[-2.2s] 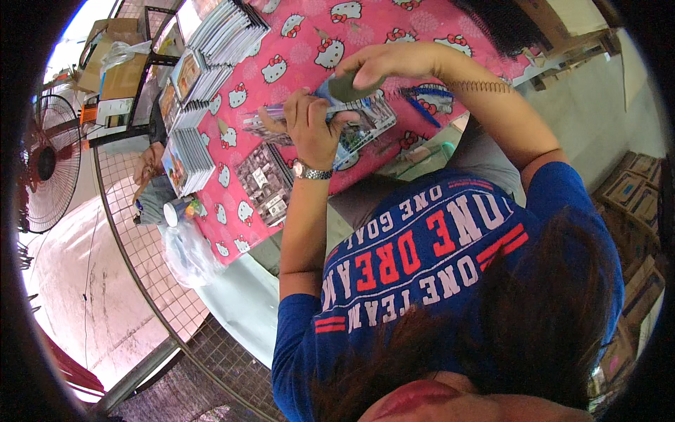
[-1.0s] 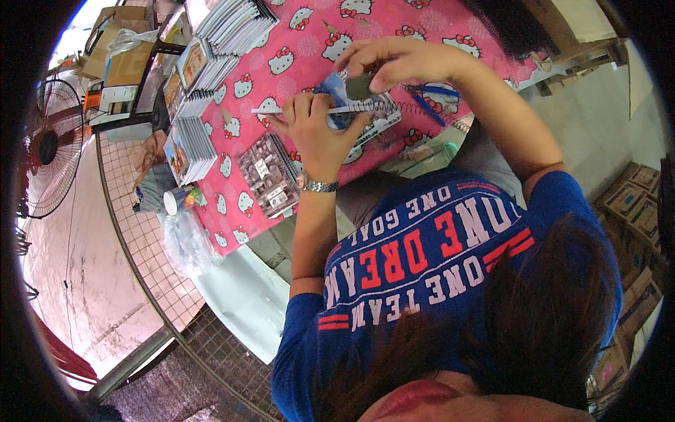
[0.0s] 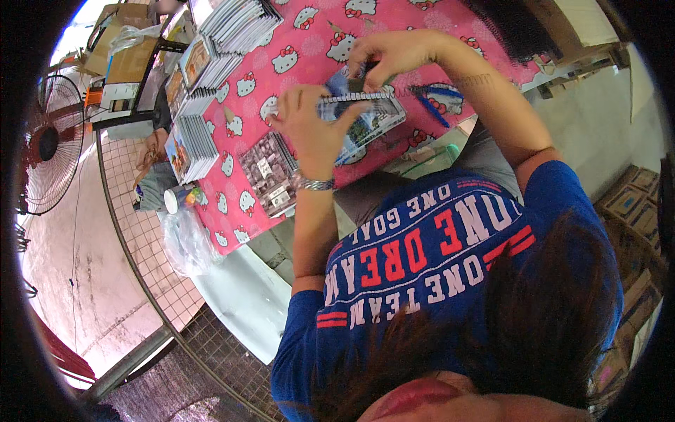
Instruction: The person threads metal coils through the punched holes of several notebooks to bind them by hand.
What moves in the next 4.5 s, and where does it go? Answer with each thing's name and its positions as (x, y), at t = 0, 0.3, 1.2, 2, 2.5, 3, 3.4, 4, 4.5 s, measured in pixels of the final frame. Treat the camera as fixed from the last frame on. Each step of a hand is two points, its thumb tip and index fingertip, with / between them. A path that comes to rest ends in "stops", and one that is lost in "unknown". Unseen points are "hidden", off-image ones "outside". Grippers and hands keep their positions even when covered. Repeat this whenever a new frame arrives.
spiral notebook with blue and grey covers: (335, 105) (340, 103) (339, 105) (345, 99) (333, 75) (337, 75) (266, 129) (275, 172) (275, 172)
dark green grip pad: (362, 77) (343, 80) (312, 87) (346, 43) (411, 40) stops
blue-handled pliers: (433, 101) (433, 101) (433, 101) (433, 101) (433, 97) (320, 135) (380, 85) (472, 85) (472, 85)
black metal coil: (406, 90) (396, 92) (364, 98) (339, 92) (313, 63) (319, 65) (242, 119) (297, 154) (297, 154)
left hand: (356, 104)/(323, 92) (345, 108)/(318, 99) (309, 116)/(288, 109) (304, 110)/(287, 104) (291, 106)/(284, 104) (297, 124)/(291, 109) (219, 165)/(219, 163) (265, 211)/(257, 209) (274, 178)/(262, 176)
right hand: (364, 86)/(346, 83) (350, 93)/(331, 90) (309, 94)/(294, 96) (356, 65)/(352, 47) (436, 115)/(437, 83) (350, 153)/(322, 114) (387, 116)/(369, 72) (467, 19)/(469, 7) outside

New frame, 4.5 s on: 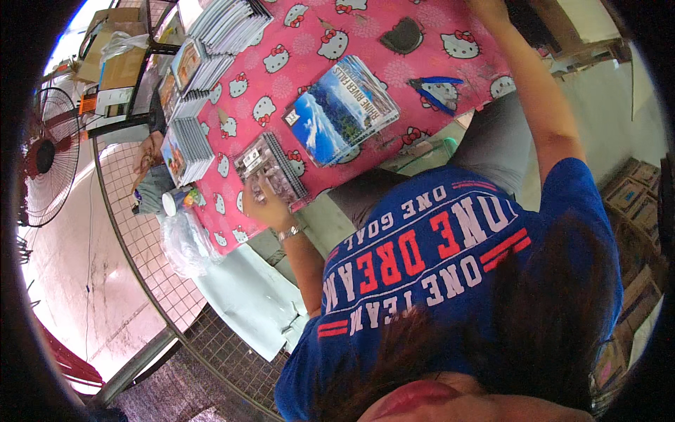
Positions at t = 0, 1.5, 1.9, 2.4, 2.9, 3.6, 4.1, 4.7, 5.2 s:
spiral notebook with blue and grey covers: (341, 111) (311, 102) (313, 100) (319, 105) (321, 105) (320, 118) (329, 112) stops
dark green grip pad: (402, 36) (402, 36) (402, 36) (402, 36) (402, 36) (366, 49) (365, 100) (369, 93) (336, 99)
black metal coil: hidden (381, 78) (384, 82) (366, 89) (363, 89) (435, 102) (426, 109) (422, 101) (398, 104)
left hand: (267, 178)/(255, 177) (345, 94)/(340, 83) (348, 91)/(344, 81) (349, 94)/(343, 83) (355, 99)/(344, 82) (353, 113)/(327, 108) (365, 118)/(339, 106) (367, 117)/(335, 105) (349, 117)/(316, 108)
right hand: outside (375, 81)/(357, 74) (388, 80)/(369, 69) (375, 93)/(360, 81) (366, 94)/(356, 72) (368, 72)/(349, 56) (372, 109)/(350, 109) (360, 108)/(347, 105) (341, 107)/(327, 102)

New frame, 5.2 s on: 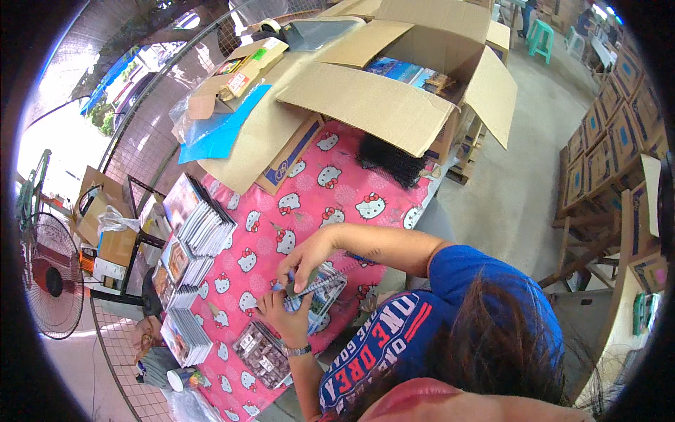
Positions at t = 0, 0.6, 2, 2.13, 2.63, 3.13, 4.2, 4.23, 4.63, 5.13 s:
spiral notebook with blue and grey covers: (296, 296) (294, 300) (305, 286) (296, 291) (261, 288) (266, 287) (249, 348) (257, 351) (260, 345) (260, 345)
spiral notebook with blue and grey covers: (321, 295) (321, 295) (321, 295) (321, 295) (321, 295) (321, 295) (321, 295) (321, 295) (321, 295) (295, 290)
dark green grip pad: (294, 285) (294, 286) (284, 281) (296, 233) (330, 219) stops
blue-handled pliers: (361, 258) (361, 258) (361, 258) (361, 258) (347, 263) (278, 312) (352, 260) (352, 259) (361, 252) (361, 252)
black metal coil: (336, 274) (322, 283) (304, 283) (290, 284) (252, 282) (259, 283) (263, 342) (267, 343) (271, 331) (271, 331)
left hand: (310, 295)/(286, 295) (303, 300)/(276, 297) (286, 300)/(272, 299) (276, 301)/(266, 298) (266, 300)/(259, 300) (274, 296)/(264, 294) (243, 335)/(235, 326) (248, 335)/(237, 325) (270, 360)/(250, 356) (335, 300)/(325, 287)
right hand: (299, 289)/(291, 288) (294, 295)/(286, 296) (285, 285)/(283, 285) (294, 247)/(293, 234) (378, 258)/(369, 235) (324, 307)/(299, 282) (372, 259)/(355, 243) (372, 257)/(355, 241) (370, 164)/(373, 153) (357, 160)/(355, 153)

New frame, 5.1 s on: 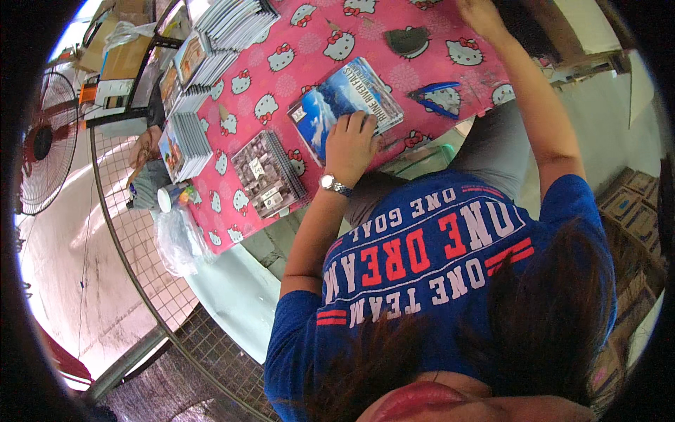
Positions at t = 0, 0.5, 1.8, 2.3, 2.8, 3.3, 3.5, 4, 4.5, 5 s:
spiral notebook with blue and grey covers: (344, 110) (322, 108) (321, 99) (331, 98) (331, 107) (333, 105) (334, 104) (332, 104) (336, 111) (338, 118)
dark green grip pad: (406, 41) (406, 41) (406, 41) (396, 37) (369, 90) (367, 85) (369, 89) (358, 81) (344, 92) (333, 96)
black metal coil: hidden (393, 88) (369, 83) (412, 92) (416, 109) (413, 116) (419, 104) (402, 104) (382, 106) (371, 112)
left hand: (377, 137)/(371, 117) (327, 99)/(322, 87) (356, 91)/(348, 77) (363, 96)/(355, 84) (364, 113)/(339, 103) (366, 119)/(343, 102) (366, 117)/(337, 98) (343, 114)/(314, 100) (347, 118)/(317, 108) (338, 121)/(308, 113)
right hand: (464, 0)/outside (370, 95)/(364, 67) (374, 88)/(362, 72) (376, 41)/(387, 29) (376, 94)/(353, 92) (366, 88)/(354, 85) (366, 90)/(349, 94) (357, 74)/(332, 85) (344, 108)/(325, 100) (334, 109)/(311, 108)

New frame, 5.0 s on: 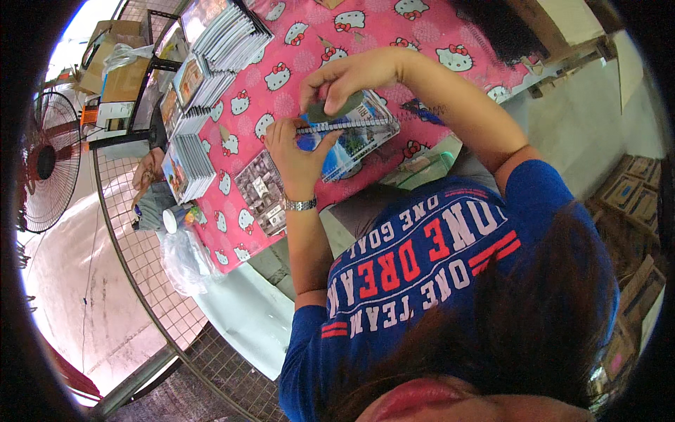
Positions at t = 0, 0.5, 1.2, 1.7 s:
spiral notebook with blue and grey covers: (336, 129) (335, 127) (341, 125) (325, 96)
dark green grip pad: (331, 107) (311, 105) (322, 99) (394, 53)
black metal coil: (369, 121) (349, 120) (338, 115) (309, 87)
left hand: (338, 131)/(307, 125) (309, 134)/(285, 128) (303, 129)/(288, 123) (290, 126)/(281, 124)
right hand: (333, 120)/(310, 119) (305, 112)/(288, 114) (326, 114)/(326, 105) (429, 123)/(426, 94)

